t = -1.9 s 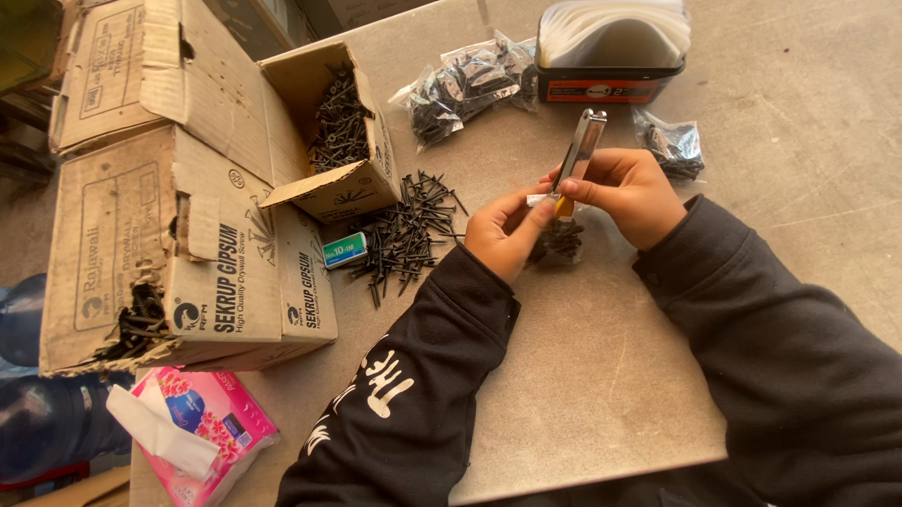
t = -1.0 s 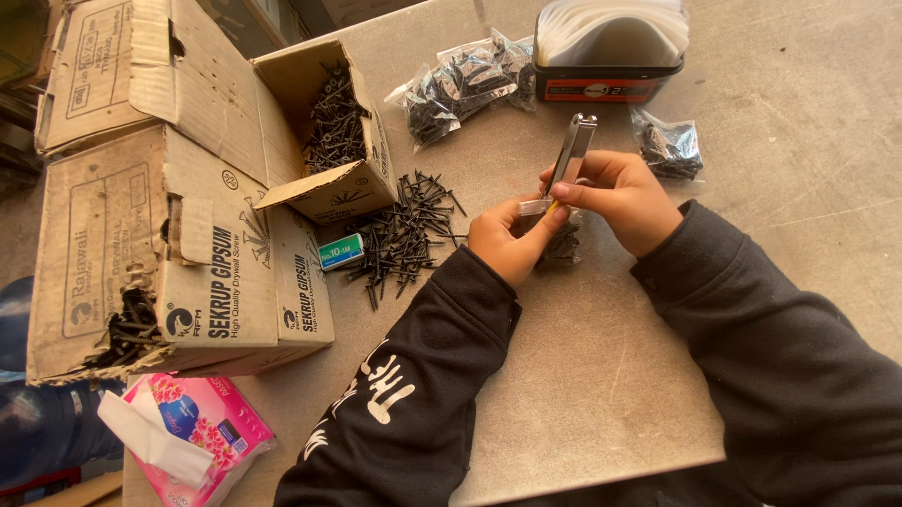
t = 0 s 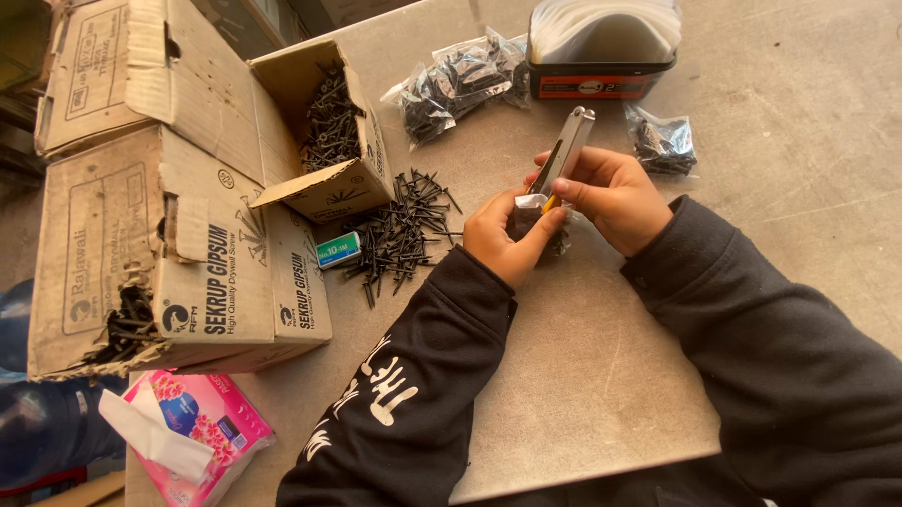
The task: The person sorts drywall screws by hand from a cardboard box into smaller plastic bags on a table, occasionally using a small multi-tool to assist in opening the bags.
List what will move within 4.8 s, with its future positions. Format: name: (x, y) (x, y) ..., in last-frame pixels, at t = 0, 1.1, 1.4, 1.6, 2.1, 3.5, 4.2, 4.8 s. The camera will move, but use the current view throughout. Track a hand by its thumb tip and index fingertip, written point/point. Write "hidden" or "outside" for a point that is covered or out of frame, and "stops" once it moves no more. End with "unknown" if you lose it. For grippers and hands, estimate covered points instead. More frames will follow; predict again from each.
metal stapler with yellow tips: (562, 158) (577, 166) (571, 171) (573, 169) (570, 173) (567, 169) (564, 163) (579, 166)
left hand: (560, 211)/(538, 189) (575, 225)/(536, 169) (579, 227)/(558, 192) (575, 219)/(557, 195) (562, 210)/(544, 196) (558, 217)/(545, 189) (557, 213)/(537, 167) (548, 197)/(551, 189)
right hand: (547, 188)/(538, 159) (547, 193)/(554, 154) (551, 204)/(555, 158) (556, 158)/(553, 155) (569, 92)/(541, 162) (589, 88)/(561, 151) (581, 79)/(561, 144) (613, 67)/(581, 137)

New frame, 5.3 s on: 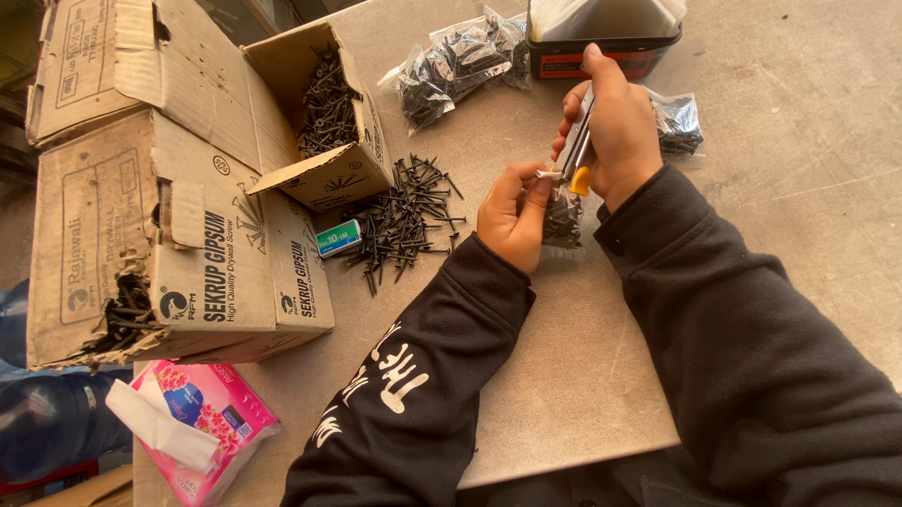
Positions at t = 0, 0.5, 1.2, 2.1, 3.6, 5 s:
metal stapler with yellow tips: (579, 138) (547, 129) (537, 141) (541, 125) (537, 118) (530, 127)
small clear bag of screws: (561, 215) (529, 209) (528, 213) (520, 201) (501, 207) (502, 194)
left hand: (548, 182)/(555, 177) (503, 169)/(512, 170) (508, 168)/(513, 168) (530, 173)/(523, 153) (520, 175)/(504, 162) (518, 165)/(508, 139)
right hand: (594, 49)/(571, 110) (532, 147)/(533, 149) (531, 133)/(531, 147) (523, 143)/(523, 140) (545, 114)/(539, 119) (539, 120)/(534, 140)

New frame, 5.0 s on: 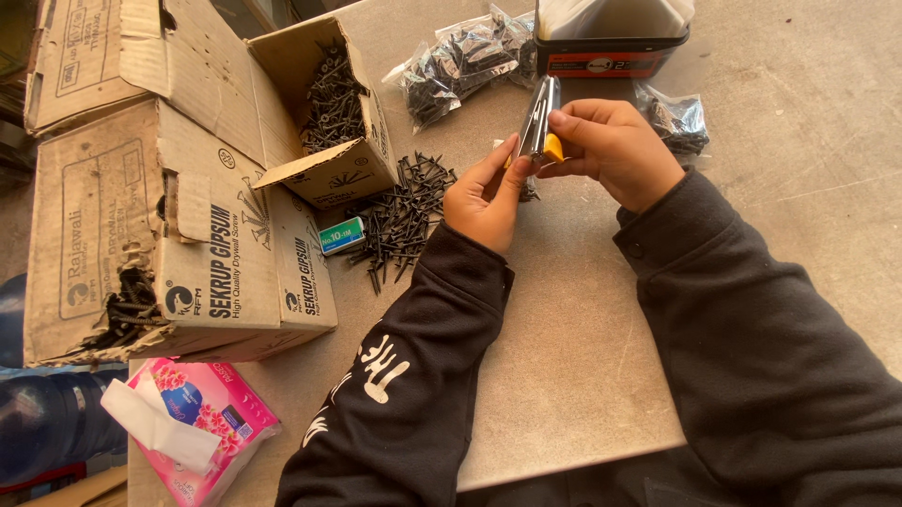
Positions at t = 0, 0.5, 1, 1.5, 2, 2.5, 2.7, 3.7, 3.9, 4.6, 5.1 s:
metal stapler with yellow tips: (540, 124) (551, 116) (587, 112) (595, 118) (594, 121) (607, 123) (652, 81) (669, 83) (616, 77) (579, 113) (568, 130)
left hand: (527, 163)/(516, 137) (556, 173)/(516, 135) (552, 165)/(533, 133) (567, 176)/(532, 119) (568, 182)/(526, 127) (588, 188)/(535, 123) (512, 149)/(483, 105) (521, 166)/(516, 149) (529, 164)/(510, 145) (528, 169)/(527, 161) (534, 173)/(531, 160)
right hand: (550, 117)/(543, 137) (555, 124)/(542, 107) (564, 156)/(560, 102) (576, 167)/(568, 91) (578, 172)/(567, 84) (600, 166)/(589, 105) (657, 109)/(632, 47) (669, 116)/(655, 64) (592, 112)/(593, 71) (567, 149)/(565, 104) (550, 166)/(550, 135)

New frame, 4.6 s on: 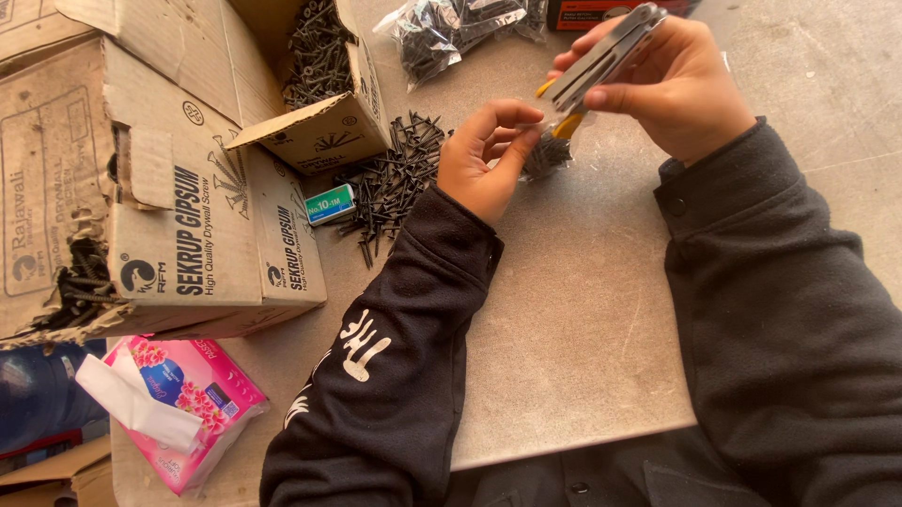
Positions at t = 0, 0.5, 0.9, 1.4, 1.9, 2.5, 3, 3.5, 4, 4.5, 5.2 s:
metal stapler with yellow tips: (599, 63) (579, 86) (572, 100) (558, 97) (570, 100) (610, 84) (634, 69) (580, 82) (569, 163) (665, 165) outside
small clear bag of screws: (545, 152) (544, 153) (532, 155) (526, 151) (550, 150) (550, 146) (563, 138) (522, 164) (514, 172) (512, 167) (519, 170)
left hand: (538, 130)/(537, 120) (545, 134)/(542, 118) (563, 151)/(547, 106) (553, 138)/(533, 121) (572, 149)/(552, 125) (557, 138)/(537, 105) (541, 129)/(543, 122) (487, 110)/(490, 108) (511, 138)/(494, 106) (506, 134)/(494, 106) (515, 136)/(502, 106)
right hand: (584, 106)/(583, 52) (563, 126)/(564, 89) (562, 142)/(563, 98) (552, 126)/(553, 95) (598, 35)/(585, 112) outside/(608, 59) outside/(645, 38) (539, 85)/(572, 100) (558, 188)/(567, 156) (660, 192)/(666, 168) (564, 135)/(562, 117)

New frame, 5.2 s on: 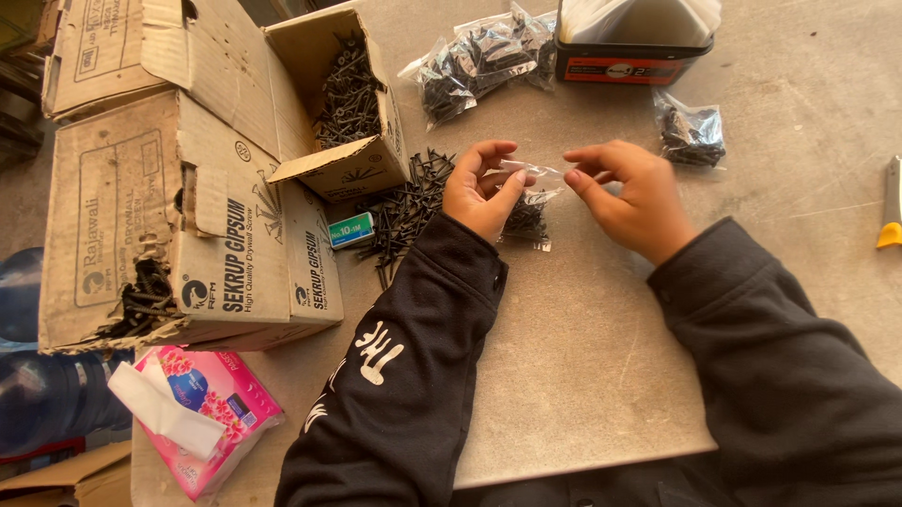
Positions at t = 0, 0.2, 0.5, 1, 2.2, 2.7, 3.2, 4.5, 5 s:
small clear bag of screws: (526, 208) (524, 208) (526, 213) (525, 215) (558, 207) (560, 205) (564, 204) (562, 206) (557, 201)
left hand: (524, 173)/(512, 147) (524, 172)/(514, 146) (533, 174)/(525, 163) (527, 177)/(520, 168) (563, 179)/(543, 145) (552, 172)/(538, 138) (572, 189)/(555, 156) (558, 174)/(553, 157) (549, 165)/(534, 135)
right hand: (568, 175)/(567, 159) (542, 174)/(541, 161) (541, 171)/(541, 167) (536, 172)/(537, 172) (584, 178)/(596, 148) (572, 182)/(569, 174) (584, 191)/(590, 163) (591, 166)/(606, 146) (576, 193)/(581, 145)

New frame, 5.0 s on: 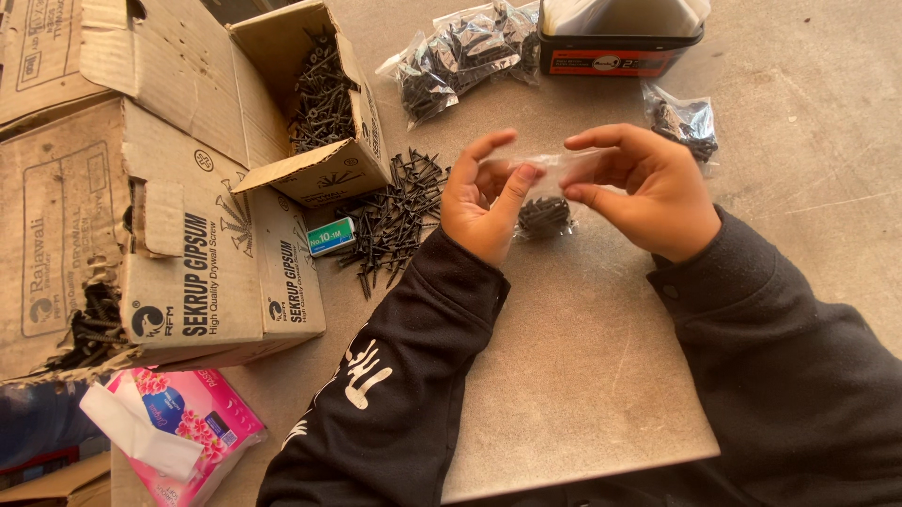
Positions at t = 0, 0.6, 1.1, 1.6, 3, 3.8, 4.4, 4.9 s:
small clear bag of screws: (545, 203) (649, 109) (647, 99) stops
pile of loose black screws: (395, 214) (395, 214) (421, 189) (419, 184) (409, 201) (409, 204) (398, 202) (395, 201)
small handful of black screws: hidden hidden hidden hidden (526, 176) (555, 156) (490, 216) (505, 212)
left hand: (535, 166)/(519, 135) (514, 167)/(512, 151) (460, 237)/(433, 217) (449, 221)/(443, 205) (463, 231)/(457, 217) (466, 232)/(463, 224) (478, 224)/(473, 217) (473, 226)/(470, 216)
right hand: (565, 196)/(569, 144) (679, 78)/(692, 41) (629, 111)/(633, 103) (481, 192)/(472, 177) (528, 183)/(530, 177) (550, 161)/(554, 145) (495, 226)/(501, 217) (518, 218)/(533, 207)

